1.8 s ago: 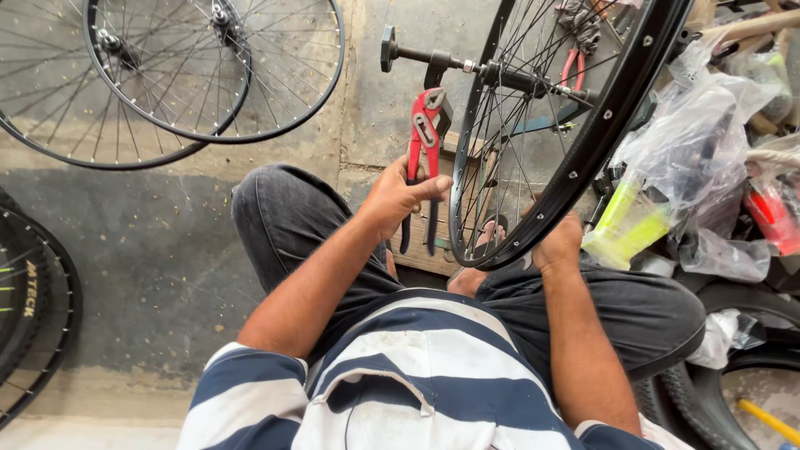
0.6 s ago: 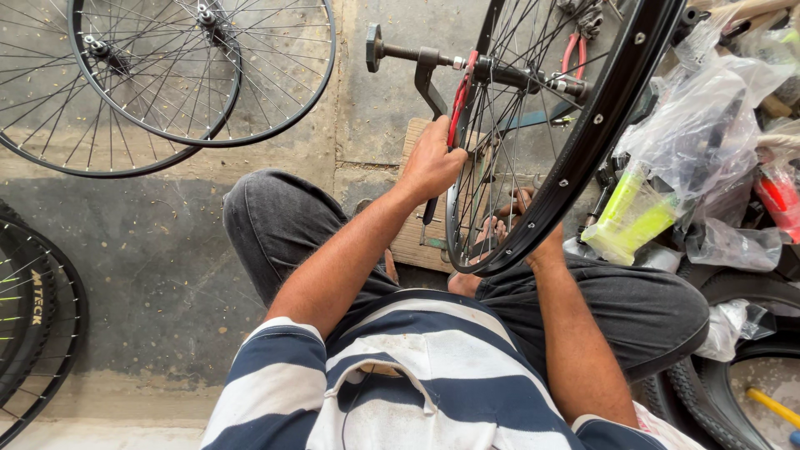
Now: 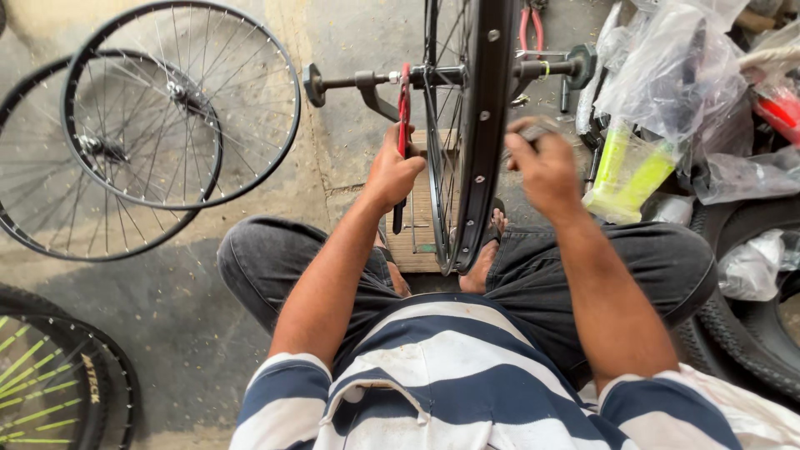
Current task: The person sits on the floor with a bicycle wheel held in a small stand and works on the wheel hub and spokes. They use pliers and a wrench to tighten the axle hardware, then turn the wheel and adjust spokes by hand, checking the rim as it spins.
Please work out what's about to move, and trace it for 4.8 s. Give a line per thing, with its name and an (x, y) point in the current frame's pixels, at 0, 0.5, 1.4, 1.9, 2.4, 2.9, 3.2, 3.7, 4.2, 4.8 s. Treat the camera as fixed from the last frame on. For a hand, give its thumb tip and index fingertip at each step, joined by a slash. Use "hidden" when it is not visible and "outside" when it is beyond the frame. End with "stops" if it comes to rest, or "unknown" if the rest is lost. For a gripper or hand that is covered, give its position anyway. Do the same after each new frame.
red slip-joint pliers: (402, 140) (400, 139) (401, 132) (401, 135) (399, 135) (398, 134) (399, 132) (507, 268) (720, 207) (567, 123)
silver open-end wrench: (530, 135) hidden hidden hidden (522, 118) (535, 14) (532, 15) (627, 280) (757, 275) (586, 110)
left hand: (421, 162)/(410, 129) (414, 161)/(406, 128) (416, 154)/(406, 119) (414, 159)/(405, 120) (413, 158)/(404, 121) (410, 159)/(402, 123) (416, 150)/(409, 123) (478, 270)/(465, 210) (495, 236)/(474, 170) (449, 276)/(439, 248)
right hand: (513, 142)/(511, 137) (488, 88)/(483, 101) (476, 123)/(487, 132) (502, 89)/(494, 86) (486, 106)/(486, 92) (508, 21)/(510, 45) (517, 5)/(518, 29) (584, 278)/(549, 222) (744, 164)/(715, 151) (572, 96)/(581, 98)

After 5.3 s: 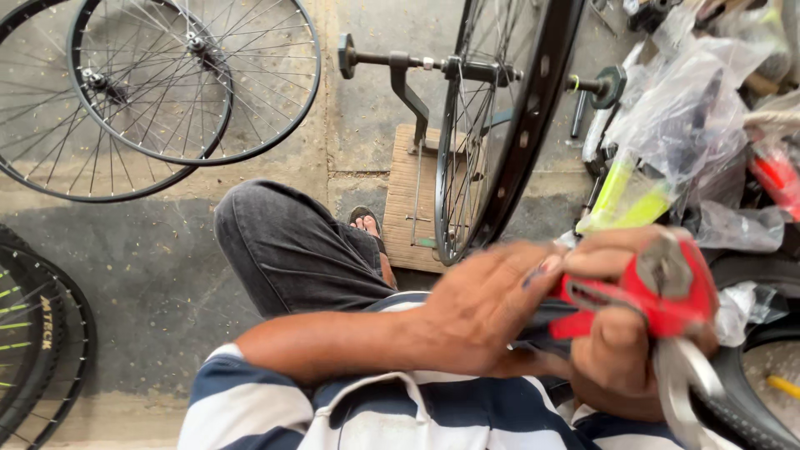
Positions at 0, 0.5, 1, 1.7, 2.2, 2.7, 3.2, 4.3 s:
red slip-joint pliers: (612, 297) (399, 149) (423, 146) (426, 133) (421, 133) (418, 133) (420, 132) (598, 182)
silver open-end wrench: (669, 369) (584, 171) (583, 156) (571, 154) (589, 66) (567, 60) (563, 86) (622, 151)
left hand: (544, 349)/(538, 264) (408, 174)/(394, 157) (432, 180)/(421, 161) (433, 168)/(430, 134) (427, 165)/(419, 110) (423, 165)/(420, 109) (423, 163)/(419, 113) (493, 232)/(491, 176)
right hand: (604, 291)/(582, 256) (570, 143)/(559, 166) (558, 141)/(547, 161) (545, 136)/(535, 151) (562, 58)/(547, 62) (542, 53)/(530, 65) (545, 66)/(534, 91) (599, 143)/(605, 123)

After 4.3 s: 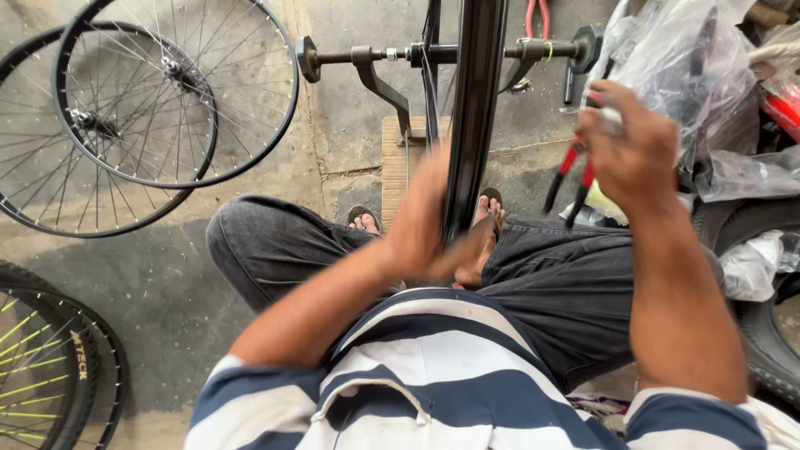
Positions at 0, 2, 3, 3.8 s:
red slip-joint pliers: (584, 156) (519, 171) stops
silver open-end wrench: (605, 120) (510, 182) stops
left hand: (481, 222)/(469, 167) (441, 150)/(456, 101) (425, 168)/(429, 159) (294, 153)/(374, 131)
right hand: (586, 111)/(590, 90) (495, 64)/(497, 67) (491, 53)/(494, 59) (493, 56)/(491, 50)

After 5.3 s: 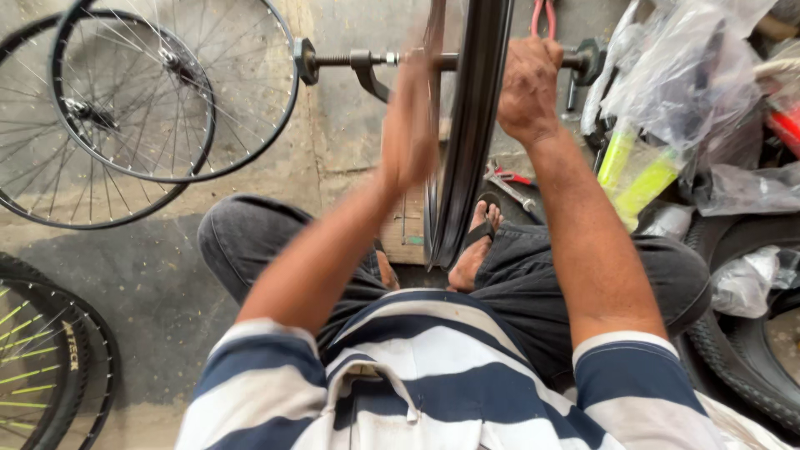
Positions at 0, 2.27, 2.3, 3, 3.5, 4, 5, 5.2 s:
black spoked bicycle wheel: (465, 69) (493, 154) (493, 155) (485, 157) (473, 156) (476, 154) (507, 142) (501, 159)
left hand: (428, 153)/(448, 123) (434, 263)/(430, 249) (435, 263)/(430, 249) (451, 277)/(433, 248) (459, 278)/(444, 244) (461, 269)/(448, 246) (465, 185)/(454, 151) (455, 184)/(451, 158)

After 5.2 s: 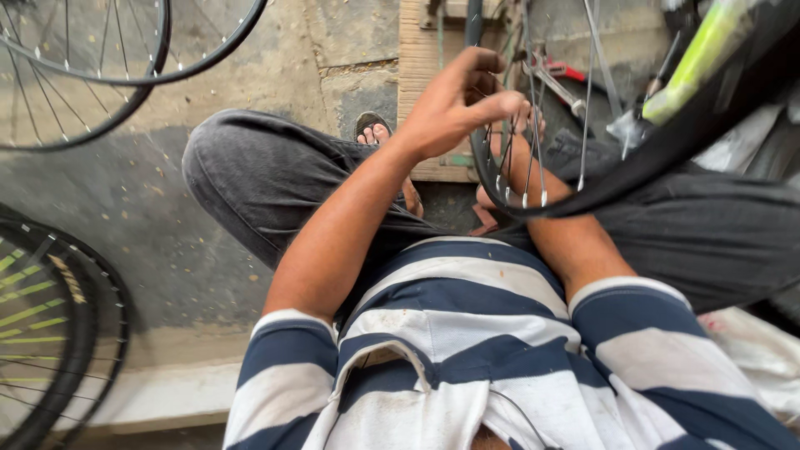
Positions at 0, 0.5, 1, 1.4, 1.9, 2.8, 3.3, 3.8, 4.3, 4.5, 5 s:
black spoked bicycle wheel: (588, 69) (556, 41) outside outside outside outside outside outside stops
red slip-joint pliers: (578, 75) (578, 75) (578, 75) (578, 75) (589, 78) (602, 50) (773, 10) outside outside outside outside
left hand: (515, 103)/(504, 62) (487, 200)/(508, 179) (578, 101)/(604, 15) (615, 41)/outside outside outside outside outside outside outside outside
right hand: (480, 128)/(479, 119) (473, 119)/(470, 106) (460, 133)/(449, 120) (498, 101)/(503, 78) (558, 67)/(573, 61) (568, 28)/(583, 28) outside (777, 114)/outside outside (728, 168)/outside (794, 97)/outside

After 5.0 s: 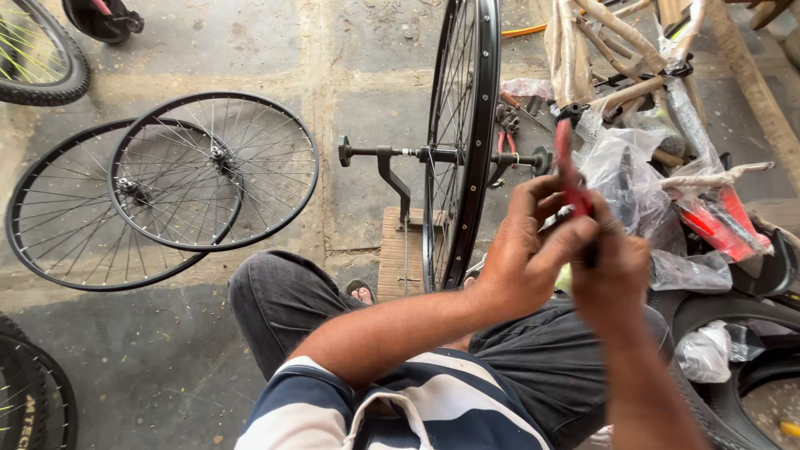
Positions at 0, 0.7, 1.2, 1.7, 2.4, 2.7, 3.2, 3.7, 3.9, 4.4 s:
black spoked bicycle wheel: (460, 155) (460, 155) (459, 151) (459, 143) stops
red slip-joint pliers: (575, 200) (636, 144) (629, 59) (590, 5) (586, 4) (581, 0) (581, 8) outside stops
left hand: (578, 219)/(556, 182) (635, 129)/(636, 139) (496, 173)/(453, 96) (504, 124)/(455, 47) (504, 122)/(456, 42) (495, 122)/(459, 41) (494, 117)/(461, 36) (488, 16)/outside (486, 11)/(487, 2) (490, 9)/(493, 2)
right hand: (562, 244)/(585, 199) (666, 175)/(693, 190) (672, 87)/(691, 33) (691, 2)/outside outside outside outside outside outside outside

